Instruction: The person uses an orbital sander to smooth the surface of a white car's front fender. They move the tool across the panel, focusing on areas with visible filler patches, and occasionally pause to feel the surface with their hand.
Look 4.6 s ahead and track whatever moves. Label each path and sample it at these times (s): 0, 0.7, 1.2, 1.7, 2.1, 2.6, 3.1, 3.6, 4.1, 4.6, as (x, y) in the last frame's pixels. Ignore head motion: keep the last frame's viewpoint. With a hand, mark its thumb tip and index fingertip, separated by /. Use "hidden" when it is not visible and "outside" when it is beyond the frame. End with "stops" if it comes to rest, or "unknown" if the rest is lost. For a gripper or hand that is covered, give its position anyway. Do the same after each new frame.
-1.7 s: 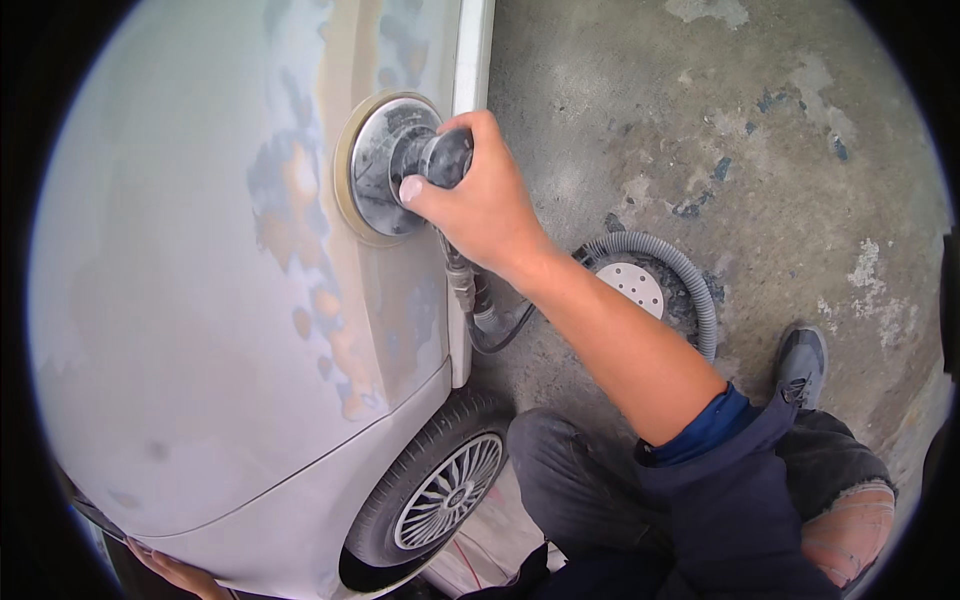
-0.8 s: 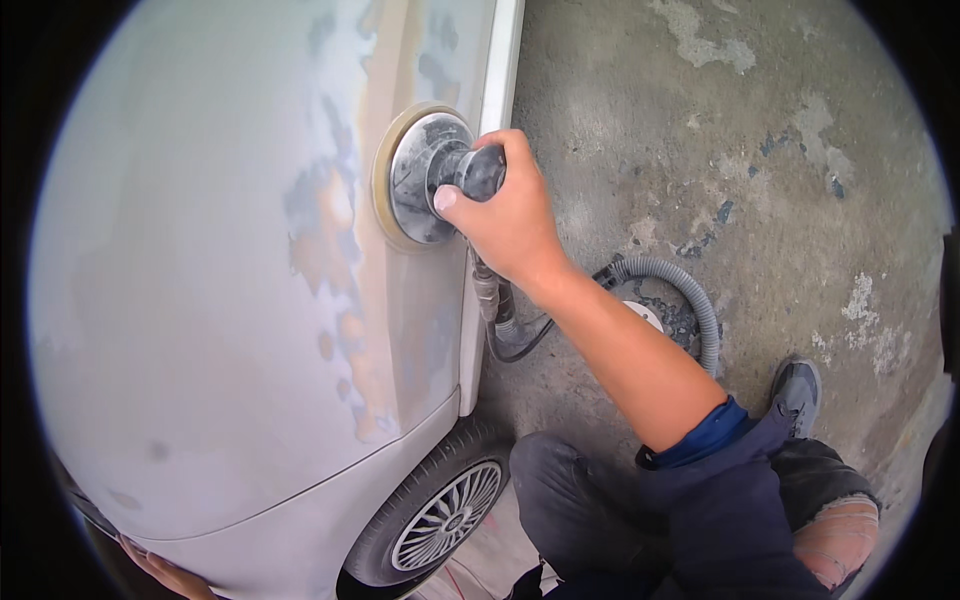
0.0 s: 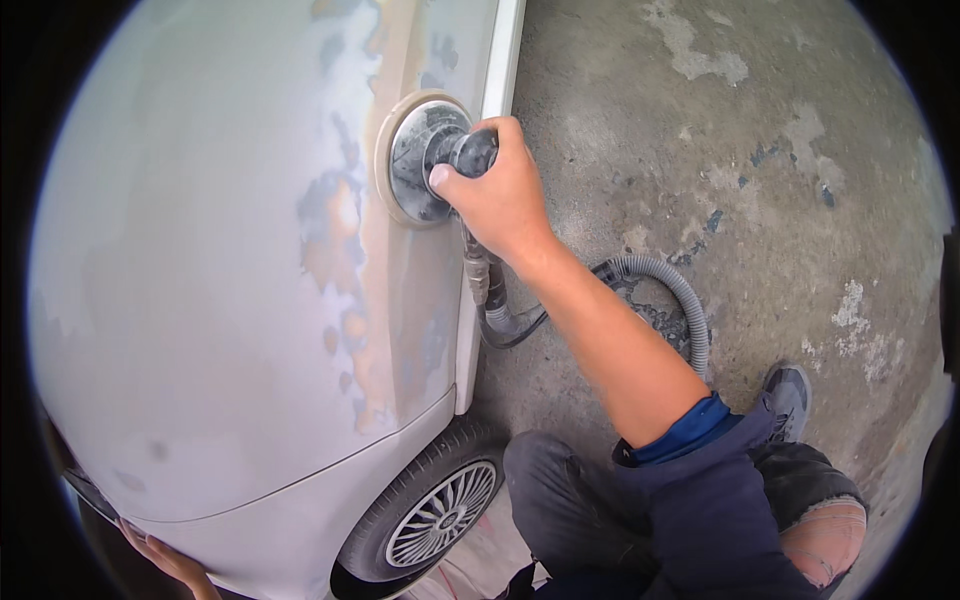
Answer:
orbital sander: (442, 156) (409, 247) (371, 160) (410, 394) (279, 337) (134, 432) (149, 446) (213, 455) (217, 458) (197, 455)
left hand: (143, 538)/(119, 521) (147, 542)/(122, 524) (146, 537)/(120, 517) (149, 526)/(120, 507) (154, 514)/(124, 502) (114, 486)/(103, 485) (97, 479)/(104, 465) (98, 472)/(102, 461) stops
right hand: (438, 181)/(476, 144) (409, 266)/(443, 206) (377, 189)/(393, 99) (432, 424)/(400, 393) (313, 384)/(270, 288) (176, 449)/(108, 424) (188, 461)/(129, 449) (249, 469)/(187, 451) (252, 469)/(189, 456) (238, 467)/(176, 463)

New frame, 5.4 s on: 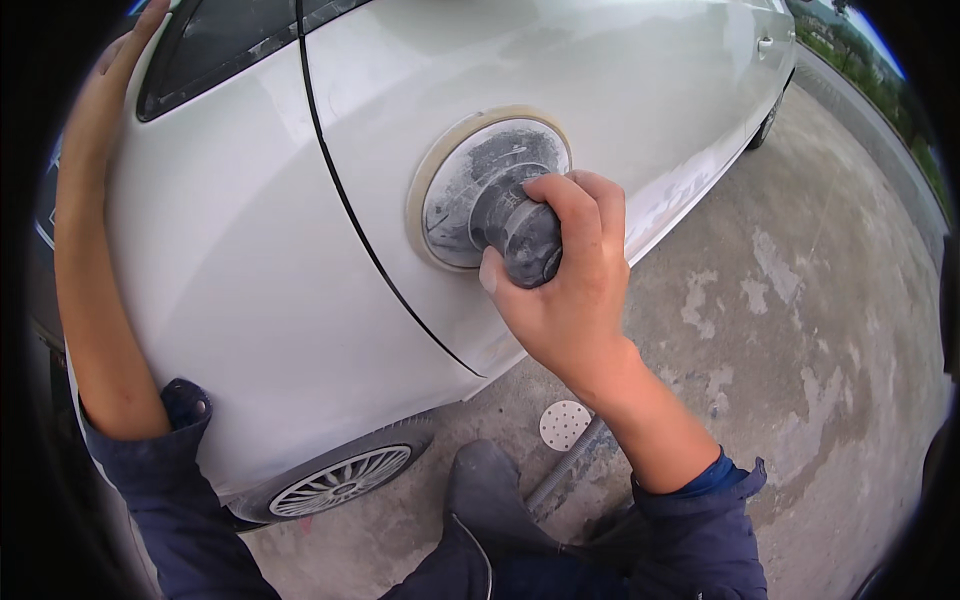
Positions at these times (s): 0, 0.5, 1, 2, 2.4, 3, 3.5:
orbital sander: (502, 208) (495, 224) (488, 161) (528, 189) (575, 100) (594, 136) (521, 164)
right hand: (500, 250)/(526, 187) (496, 278)/(511, 206) (500, 220)/(505, 133) (550, 231)/(555, 149) (589, 134)/(612, 67) (582, 169)/(636, 114) (520, 204)/(558, 130)

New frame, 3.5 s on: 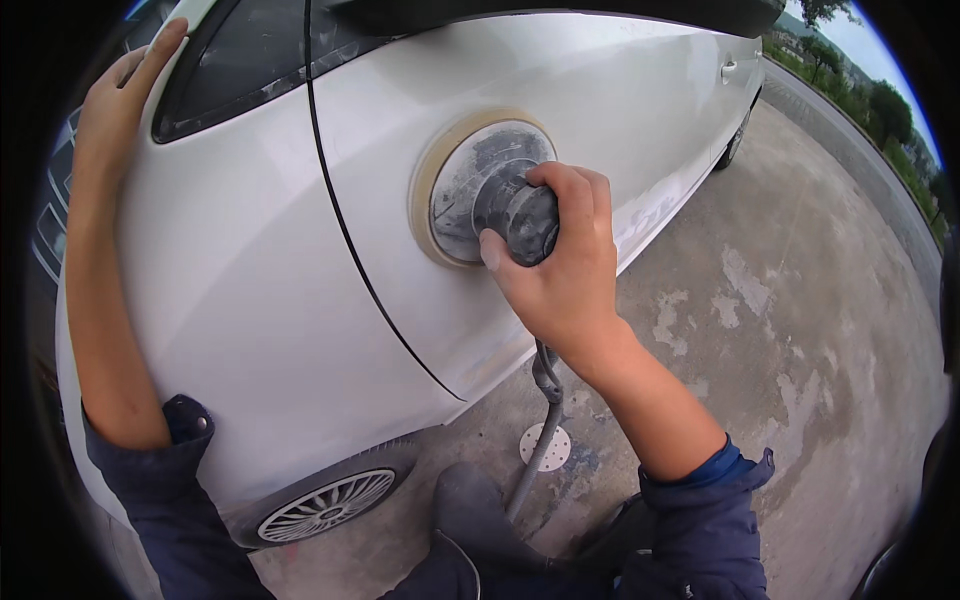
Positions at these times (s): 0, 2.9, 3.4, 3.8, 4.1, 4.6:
orbital sander: (499, 199) (544, 129) (585, 169) (520, 218) (509, 241) (524, 252)
right hand: (499, 236)/(532, 169) (551, 162)/(588, 103) (575, 196)/(620, 152) (529, 251)/(557, 197) (505, 286)/(522, 236) (511, 293)/(537, 248)

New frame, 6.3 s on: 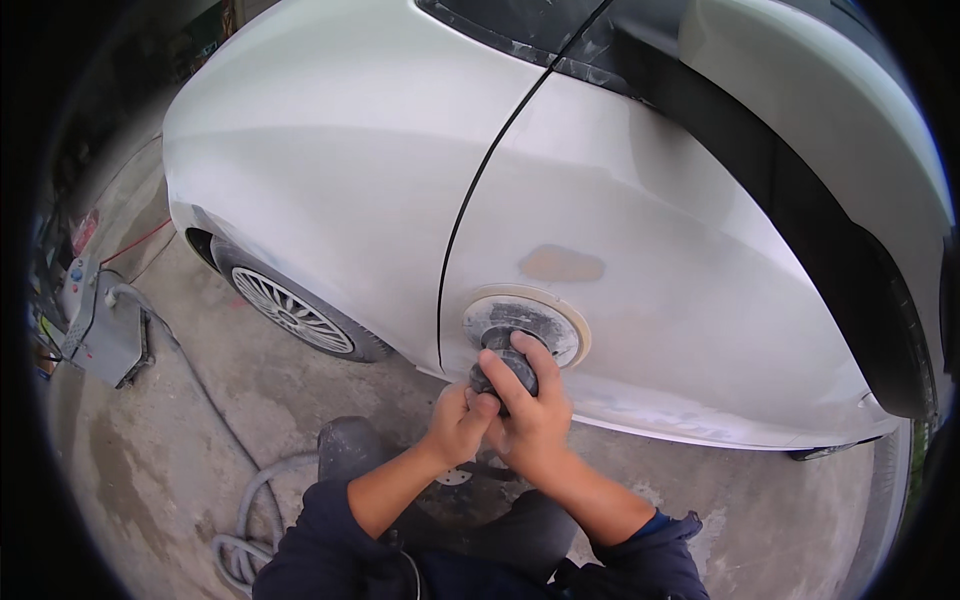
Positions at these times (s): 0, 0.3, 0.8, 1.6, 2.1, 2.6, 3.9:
orbital sander: (514, 343) (508, 354) (521, 326) (538, 325) (524, 341) (510, 342) (528, 338)
left hand: (491, 401)/(505, 385) (482, 400)/(495, 396) (504, 384)/(505, 370) (519, 392)/(523, 370) (503, 397)/(511, 377) (486, 400)/(502, 380) (503, 398)/(515, 377)
right hand: (479, 390)/(481, 354) (472, 393)/(477, 356) (479, 365)/(489, 334) (491, 366)/(507, 338) (479, 374)/(489, 350) (466, 378)/(473, 350) (480, 374)/(492, 351)

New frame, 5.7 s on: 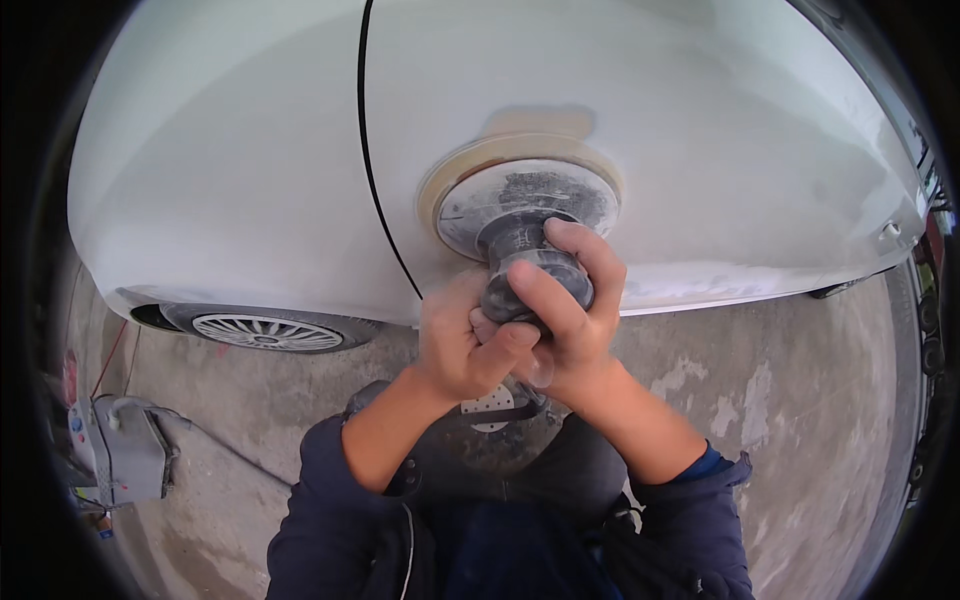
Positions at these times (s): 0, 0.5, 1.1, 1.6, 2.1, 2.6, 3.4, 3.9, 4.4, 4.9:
orbital sander: (526, 237) (548, 237) (586, 219) (591, 228) (506, 289) (514, 262) (512, 267) (509, 279) (520, 254) (520, 283)
left hand: (527, 336)/(513, 297) (558, 335)/(533, 299) (589, 325)/(563, 294) (588, 324)/(565, 291) (507, 357)/(505, 322) (510, 348)/(511, 312) (514, 350)/(505, 318) (515, 353)/(507, 323) (525, 342)/(515, 304) (523, 346)/(515, 324)
right hand: (479, 309)/(490, 278) (499, 304)/(523, 269) (532, 292)/(563, 249) (536, 295)/(567, 255) (476, 346)/(474, 312) (475, 327)/(475, 298) (474, 328)/(479, 301) (474, 331)/(480, 305) (481, 322)/(489, 293) (482, 334)/(491, 304)

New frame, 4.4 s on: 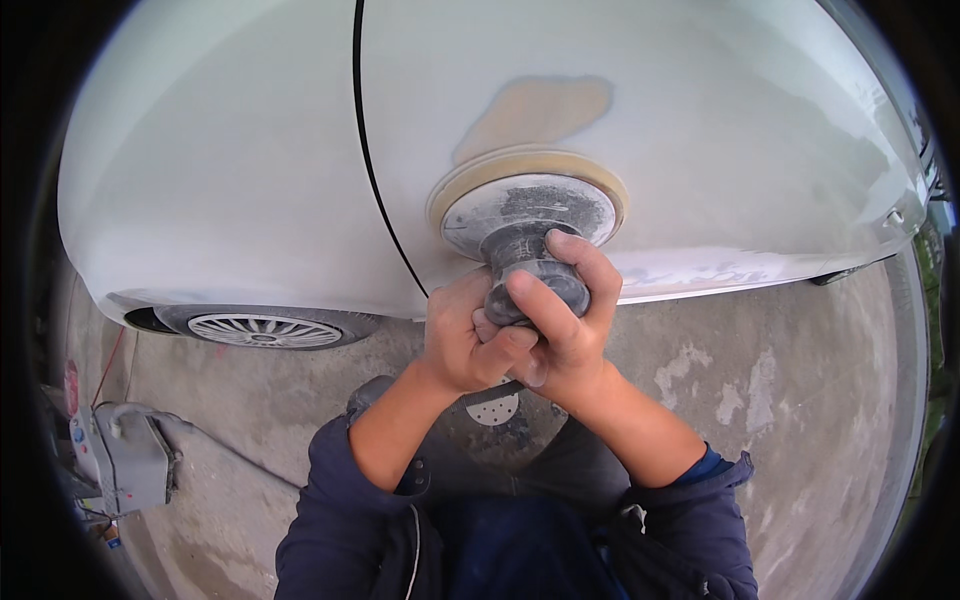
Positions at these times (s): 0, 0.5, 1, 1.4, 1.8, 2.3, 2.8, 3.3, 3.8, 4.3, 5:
orbital sander: (530, 240) (529, 272) (510, 255) (491, 274) (482, 276) (474, 278) (451, 81) (462, 121) (460, 231) (477, 284) (484, 243)
left hand: (536, 334)/(524, 294) (533, 338)/(523, 314) (504, 342)/(509, 302) (480, 350)/(495, 314) (482, 346)/(489, 323) (472, 349)/(483, 322) (468, 182)/(514, 220) (460, 226)/(504, 229) (451, 332)/(482, 296) (471, 348)/(485, 325) (483, 336)/(491, 308)
right hand: (489, 313)/(498, 283) (489, 326)/(499, 295) (476, 326)/(466, 292) (467, 344)/(444, 307) (463, 336)/(444, 310) (455, 339)/(437, 310) (443, 208)/(389, 61) (436, 244)/(382, 102) (438, 316)/(404, 265) (468, 347)/(434, 315) (460, 325)/(429, 294)

